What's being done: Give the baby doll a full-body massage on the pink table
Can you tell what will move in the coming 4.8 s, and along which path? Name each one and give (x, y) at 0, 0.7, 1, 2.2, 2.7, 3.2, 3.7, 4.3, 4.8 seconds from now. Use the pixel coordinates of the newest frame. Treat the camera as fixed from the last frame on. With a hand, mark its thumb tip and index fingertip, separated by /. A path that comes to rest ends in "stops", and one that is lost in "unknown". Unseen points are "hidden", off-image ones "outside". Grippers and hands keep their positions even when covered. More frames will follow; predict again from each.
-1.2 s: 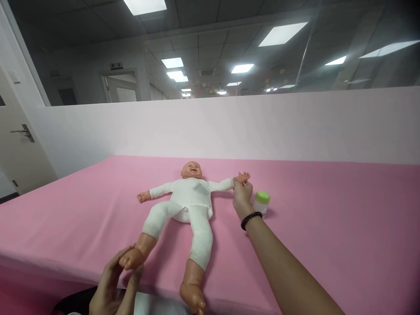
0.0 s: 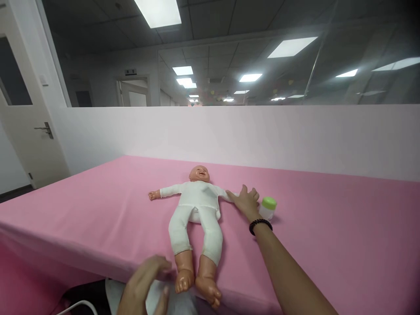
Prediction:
right hand: (226, 190)/(240, 185) (201, 280)/(221, 262) (222, 253)/(235, 241) (203, 223)/(206, 212) (218, 269)/(227, 262) (192, 214)/(190, 201) (213, 268)/(219, 255) (199, 218)/(202, 207) (222, 249)/(229, 234)

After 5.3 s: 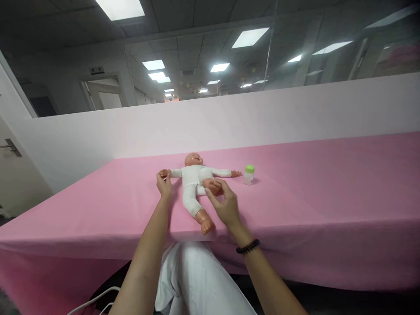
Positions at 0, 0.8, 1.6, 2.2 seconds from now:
left hand: (168, 174)/(166, 173) (184, 180)/(187, 176) (182, 182)/(186, 177) unknown
right hand: (208, 189)/(211, 183) (200, 191)/(197, 184) (203, 195)/(201, 185) (230, 216)/(230, 205)

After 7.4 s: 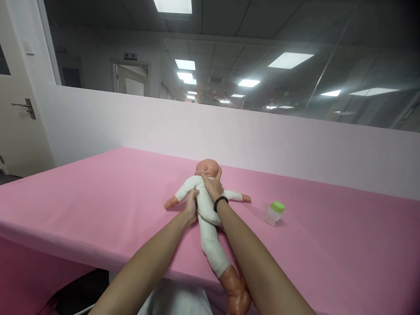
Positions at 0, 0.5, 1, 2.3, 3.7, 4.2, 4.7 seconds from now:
baby doll in white outfit: (207, 207) (207, 204) (208, 205) (203, 204) (205, 204) (206, 203) (205, 196)
left hand: (201, 187)/(210, 191) (202, 193)/(199, 186) (195, 195)/(188, 189) (202, 190)/(204, 190) unknown
right hand: (201, 173)/(221, 169) (200, 174)/(218, 173) (217, 186)/(214, 183) (207, 192)/(205, 194) (205, 195)/(205, 195) (205, 194)/(205, 193) (209, 194)/(208, 196)

